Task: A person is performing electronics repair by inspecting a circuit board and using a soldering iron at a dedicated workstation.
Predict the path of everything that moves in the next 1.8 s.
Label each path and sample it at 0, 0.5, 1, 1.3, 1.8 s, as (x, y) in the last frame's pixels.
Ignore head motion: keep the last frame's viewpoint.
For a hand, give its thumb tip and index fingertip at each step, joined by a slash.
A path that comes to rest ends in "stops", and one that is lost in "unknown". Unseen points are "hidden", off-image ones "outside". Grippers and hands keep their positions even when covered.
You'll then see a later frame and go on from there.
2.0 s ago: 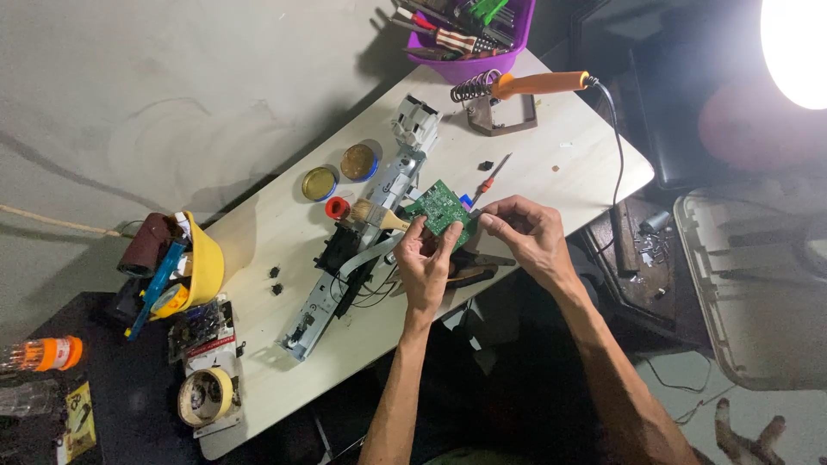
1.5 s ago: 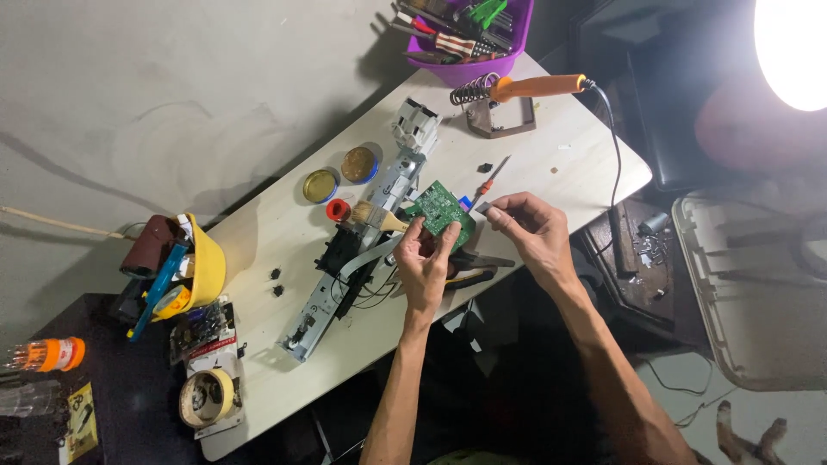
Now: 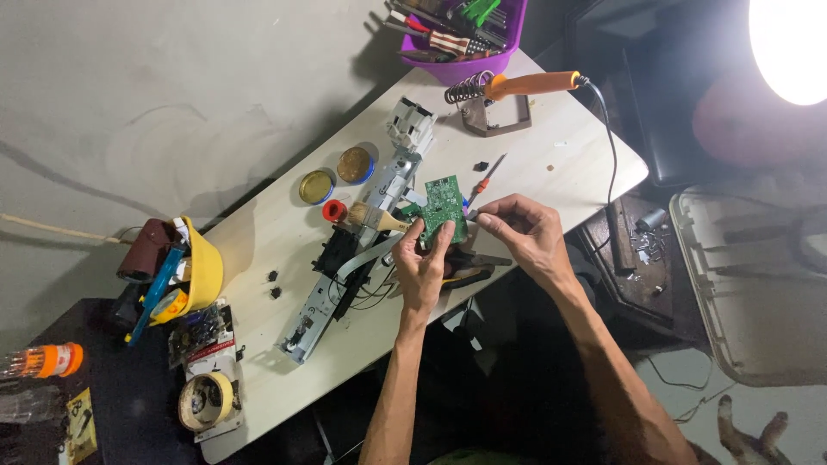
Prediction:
right hand: (476, 216)/(479, 211) (471, 221)/(474, 217) (470, 221)/(472, 215) (478, 220)/(479, 217) (471, 230)/(474, 227)

